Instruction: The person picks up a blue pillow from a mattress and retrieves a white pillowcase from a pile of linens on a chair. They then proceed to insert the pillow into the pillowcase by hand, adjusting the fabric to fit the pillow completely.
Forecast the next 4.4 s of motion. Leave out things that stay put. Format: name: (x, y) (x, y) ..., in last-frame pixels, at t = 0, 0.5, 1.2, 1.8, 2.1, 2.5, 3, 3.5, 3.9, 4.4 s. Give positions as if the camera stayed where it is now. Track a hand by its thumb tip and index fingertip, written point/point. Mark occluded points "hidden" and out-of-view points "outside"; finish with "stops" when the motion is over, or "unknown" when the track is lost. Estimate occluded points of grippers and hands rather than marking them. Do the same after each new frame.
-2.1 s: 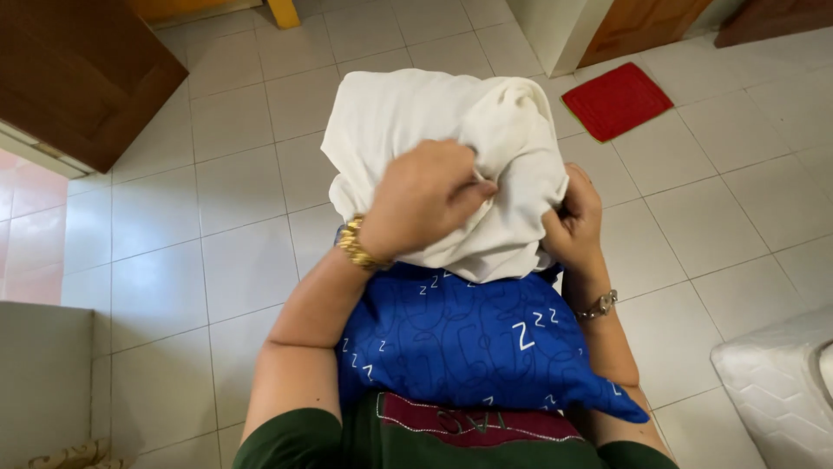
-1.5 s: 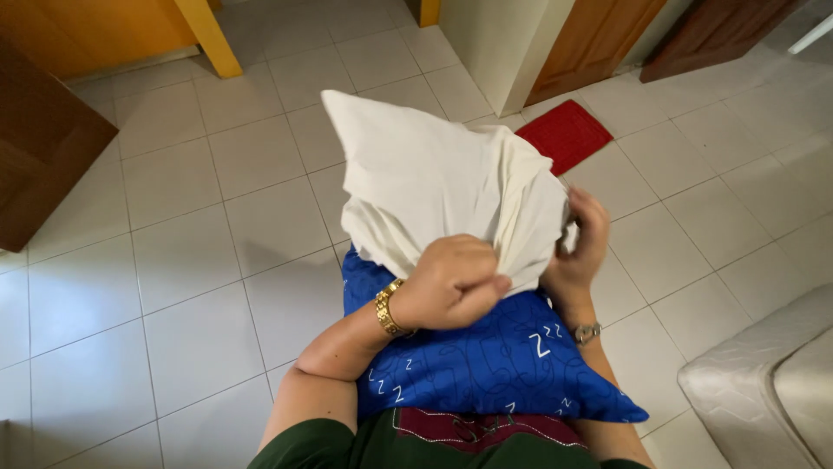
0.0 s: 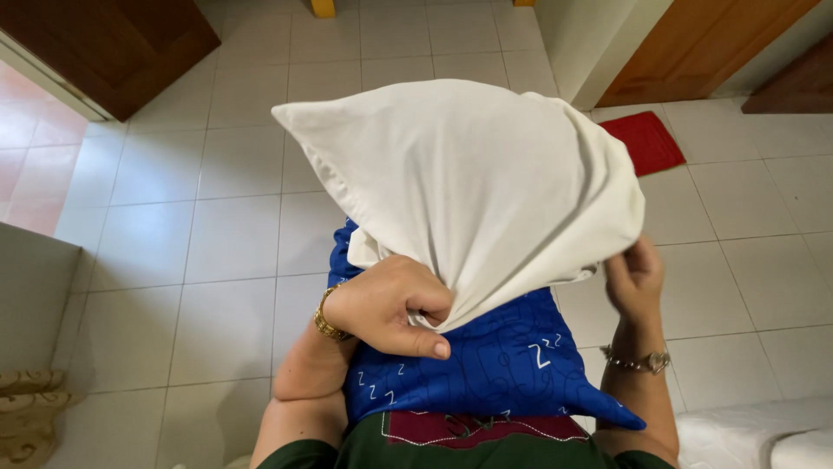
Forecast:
blue patterned pillow: (475, 352) (314, 376) (248, 435) outside outside outside (292, 449) (292, 441) (313, 452) (372, 438)
white pillowcase: (469, 195) (296, 219) (252, 289) (260, 345) (181, 406) (222, 347) (291, 298) (293, 276) (322, 265) (381, 249)
left hand: (446, 360)/(412, 325) (294, 340)/(260, 329) (242, 344)/(243, 340) outside outside (205, 416)/(198, 408) (262, 431)/(258, 422) (299, 383)/(282, 375) (346, 380)/(331, 360) (454, 359)/(442, 339)
right hand: (609, 249)/(611, 226) (446, 228)/(440, 222) (359, 332)/(355, 327) (399, 335)/(392, 334) (314, 394)/(330, 370) (338, 334)/(343, 309) (418, 292)/(421, 284) (405, 325)/(407, 325) (420, 371)/(429, 379) (474, 304)/(504, 289)

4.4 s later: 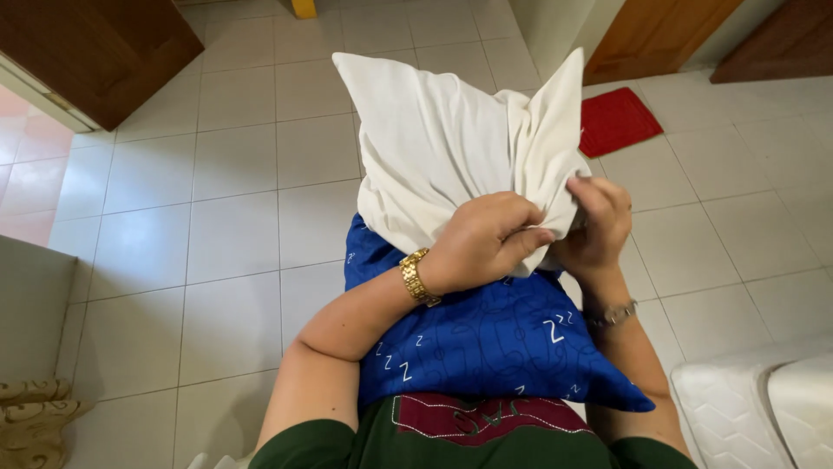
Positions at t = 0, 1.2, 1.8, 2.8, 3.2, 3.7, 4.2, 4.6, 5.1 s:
blue patterned pillow: (469, 328) (474, 317) (474, 274) (470, 289) (468, 292) (467, 288) (478, 321) (472, 303) (469, 260)
white pillowcase: (462, 159) (458, 134) (473, 84) (436, 128) (427, 131) (443, 143) (451, 142) (479, 144) (470, 93)
left hand: (544, 239)/(529, 227) (511, 273)/(484, 268) (473, 165)/(456, 157) (522, 262)/(488, 251) (518, 258)/(491, 250) (467, 142)/(454, 148) (533, 296)/(494, 272) (373, 141)/(364, 121) (338, 78)/(337, 72)
right hand: (541, 209)/(578, 179) (514, 200)/(529, 160) (482, 224)/(491, 228) (517, 149)/(527, 108) (515, 138)/(515, 129) (540, 163)/(536, 156) (505, 96)/(494, 94) (591, 75)/(570, 62) (606, 103)/(594, 77)

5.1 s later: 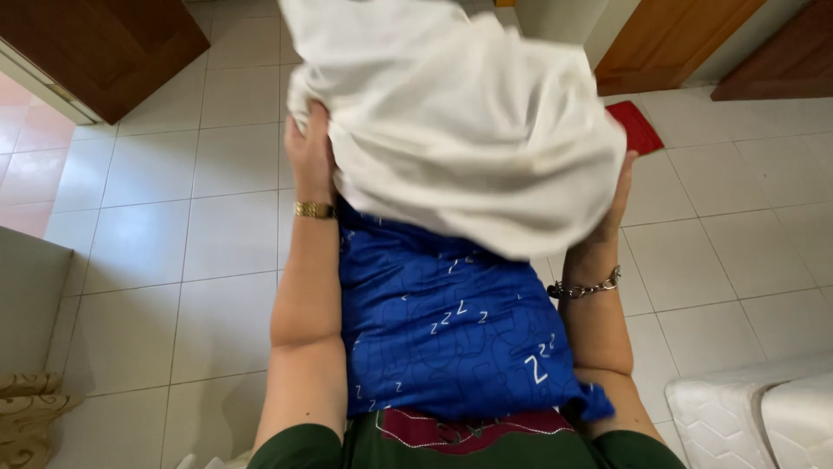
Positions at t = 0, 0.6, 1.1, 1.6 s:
blue patterned pillow: (449, 302) (334, 203) (315, 252) (365, 239)
white pillowcase: (456, 124) (498, 199) (471, 259) (512, 255)
left hand: (316, 101)/(317, 92) (442, 230)/(429, 196) (339, 269)/(337, 269) (377, 285)/(371, 296)
right hand: (600, 147)/(589, 115) (519, 231)/(543, 176) (534, 276)/(555, 267) (576, 280)/(608, 268)

